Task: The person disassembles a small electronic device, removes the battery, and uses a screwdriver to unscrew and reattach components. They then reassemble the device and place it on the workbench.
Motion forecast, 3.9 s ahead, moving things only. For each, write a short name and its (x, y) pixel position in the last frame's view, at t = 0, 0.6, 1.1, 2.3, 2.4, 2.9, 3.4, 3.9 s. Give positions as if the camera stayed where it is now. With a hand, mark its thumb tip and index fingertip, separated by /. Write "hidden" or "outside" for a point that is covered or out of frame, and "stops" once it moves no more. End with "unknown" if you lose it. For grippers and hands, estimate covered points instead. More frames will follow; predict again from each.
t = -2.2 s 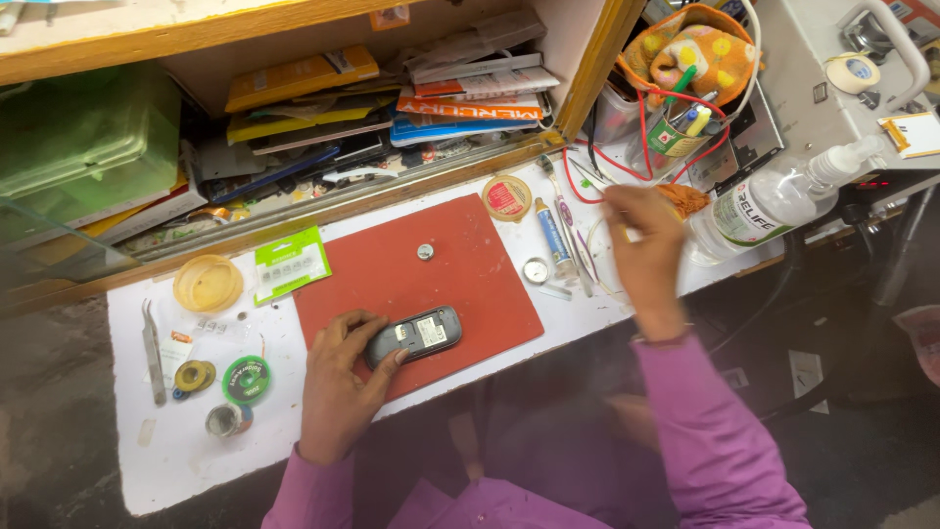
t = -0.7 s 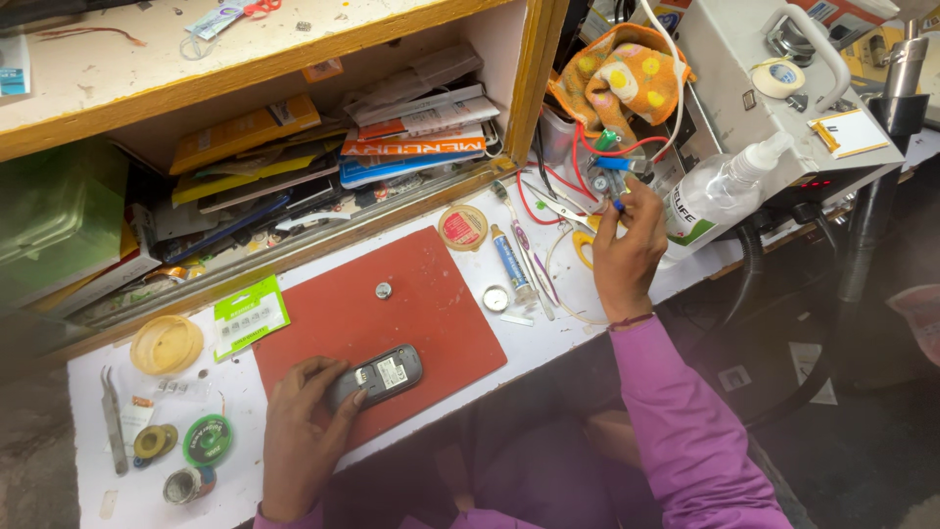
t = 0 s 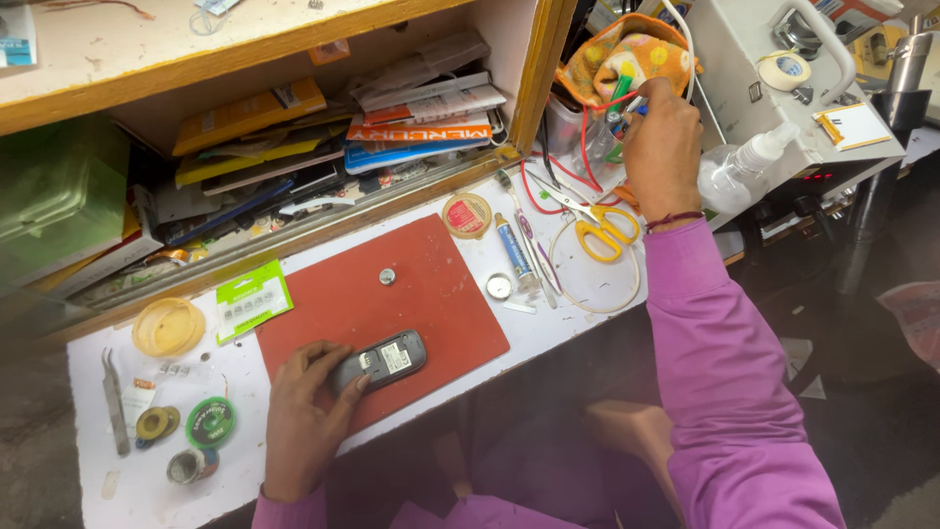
orange spotted cloth: (629, 63) (629, 63) (629, 63) (629, 63) (629, 63) (629, 63) (636, 40) (662, 51)
red cable: (585, 147) (585, 147) (585, 147) (585, 147) (585, 147) (585, 147) (616, 97) (597, 176)
blue pen-like tool: (636, 107) (624, 128) (624, 128) (624, 128) (624, 128) (624, 128) (624, 128) hidden
right hand: (627, 115)/(641, 94) (588, 262)/(590, 252) (569, 290)/(573, 276) (588, 64)/(576, 23) (596, 57)/(585, 22) (577, 52)/(601, 15) outside (579, 41)/(583, 21)

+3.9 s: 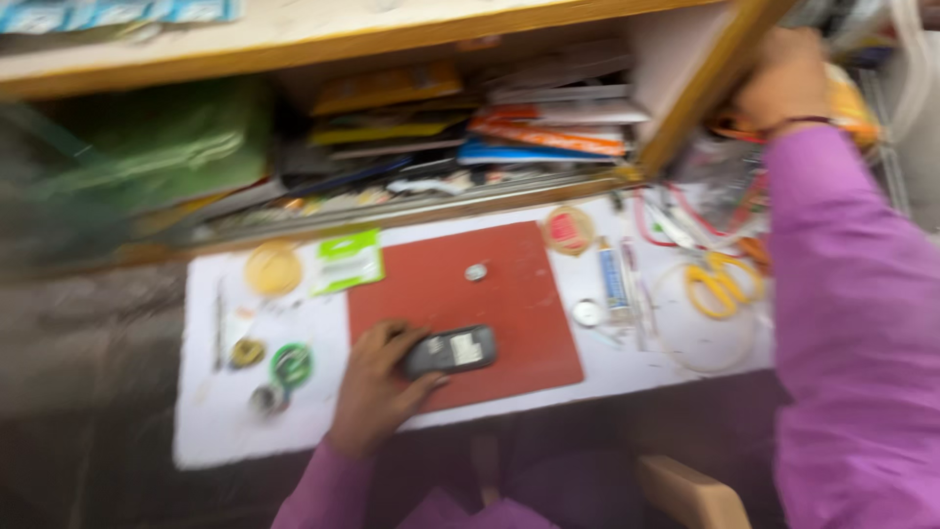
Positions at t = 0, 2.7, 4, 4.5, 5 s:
black mobile phone: (449, 351) (427, 357) (454, 359) stops
orange spotted cloth: (844, 110) (758, 116) stops
red cable: (720, 228) (726, 191) stops
right hand: (740, 79)/(752, 58) (797, 195)/(786, 182) (764, 171)/(763, 162) (756, 178)/(757, 158) (757, 187)/(766, 171)

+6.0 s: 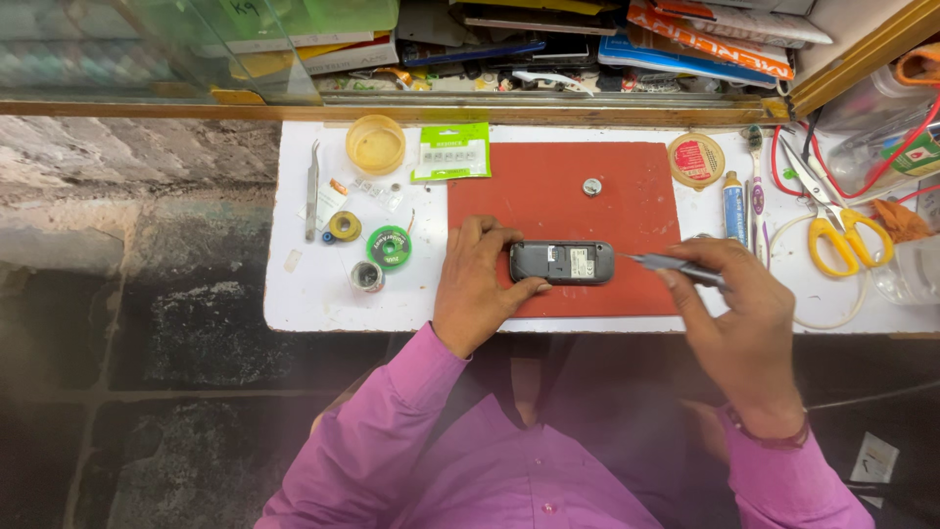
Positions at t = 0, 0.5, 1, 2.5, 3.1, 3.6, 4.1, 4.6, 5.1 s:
grey precision screwdriver: (676, 266) (593, 279) (711, 258) (711, 281) (606, 279) (602, 280) (595, 282) (601, 272) (568, 266)
left hand: (542, 289)/(516, 237) (534, 287)/(513, 230) (535, 245)/(528, 226) (513, 244)/(498, 237) (524, 289)/(509, 275) (528, 287)/(511, 274) (528, 279)/(513, 264) (534, 288)/(514, 260) (500, 291)/(491, 279)
right hand: (663, 270)/(679, 248) (585, 290)/(592, 259) (719, 236)/(754, 207) (713, 273)/(760, 245) (607, 280)/(661, 257) (594, 279)/(652, 263) (591, 290)/(623, 274) (603, 281)/(642, 248) (561, 281)/(565, 244)

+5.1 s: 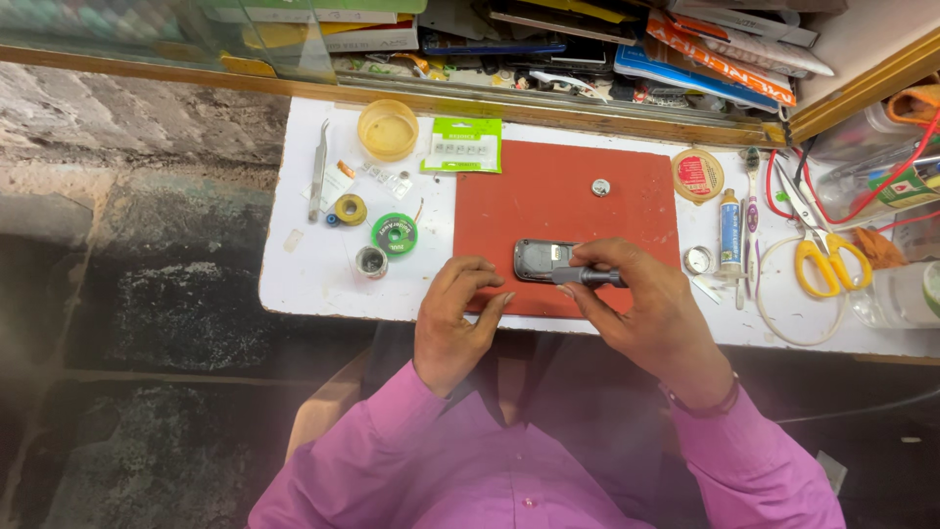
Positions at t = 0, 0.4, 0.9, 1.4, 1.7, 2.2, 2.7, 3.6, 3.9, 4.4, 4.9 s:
black mobile phone: (555, 259) (555, 259) (543, 263) (538, 260) (540, 266) (535, 268) (543, 265) (566, 266) (558, 267) (555, 267) (534, 264)
grey precision screwdriver: (580, 275) (566, 271) (545, 266) (543, 261) (529, 266) (526, 265) (545, 261) (615, 265) (579, 258) (559, 252) (533, 232)
left hand: (505, 295)/(498, 282) (505, 296)/(496, 280) (525, 288)/(519, 241) (521, 287)/(521, 243) (523, 286)/(520, 250) (523, 287)/(520, 249) (526, 288)/(521, 248) (544, 280)/(520, 241) (542, 282)/(520, 247) stops
right hand: (572, 290)/(580, 253) (555, 285)/(565, 249) (531, 279)/(536, 253) (532, 270)/(546, 258) (521, 287)/(498, 243) (529, 281)/(515, 256) (539, 274)/(537, 250) (607, 275)/(617, 233) (575, 271)/(579, 230) (557, 264)/(558, 221) (529, 246)/(525, 218)

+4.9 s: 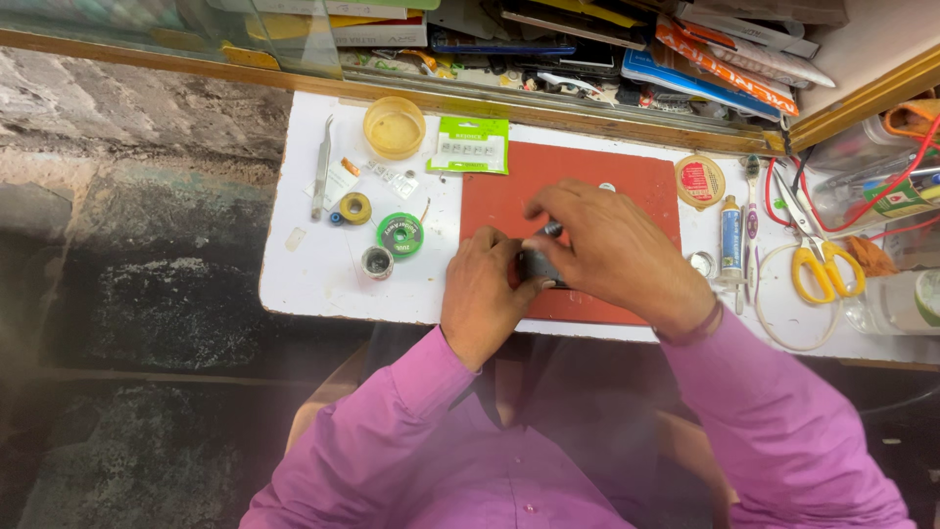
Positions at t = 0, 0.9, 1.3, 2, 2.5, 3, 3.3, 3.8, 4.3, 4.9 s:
black mobile phone: (540, 266) (532, 267) (542, 265) (541, 269) (573, 265) stops
grey precision screwdriver: (546, 234) (533, 233) (542, 229) (545, 232) (723, 267) (723, 270) (690, 253) (691, 257) (698, 258) (706, 257)
left hand: (547, 285)/(527, 252) (547, 284)/(522, 252) (544, 284)/(522, 250) (546, 293)/(525, 250) (545, 289)/(534, 239) (549, 295)/(535, 243) (554, 267)/(544, 231) (604, 212)/(612, 197) (607, 198)/(609, 196) (603, 195)/(600, 192)
right hand: (542, 248)/(539, 220) (522, 243)/(509, 208) (534, 246)/(525, 199) (537, 242)/(539, 222) (714, 271)/(758, 243) (711, 273)/(761, 252) (681, 255)/(721, 233) (699, 255)/(726, 241) (703, 255)/(731, 242) (720, 258)/(739, 245)

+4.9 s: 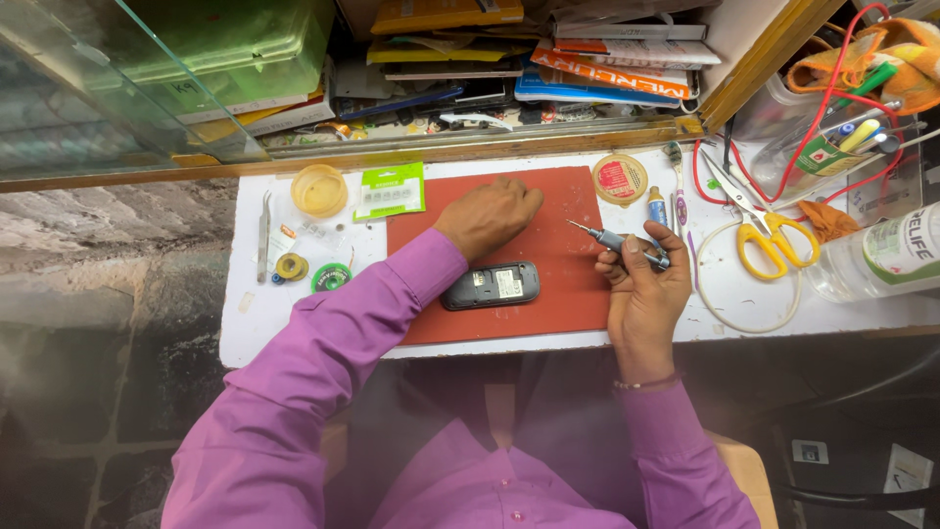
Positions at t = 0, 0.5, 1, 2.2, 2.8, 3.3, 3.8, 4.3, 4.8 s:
left hand: (518, 208)/(516, 206) (521, 206)/(522, 201) (559, 234)/(554, 231) (510, 207)/(510, 196) (517, 195)/(517, 189) (511, 209)/(517, 196) (519, 214)/(518, 204) (524, 208)/(519, 202) (523, 201)/(514, 199)

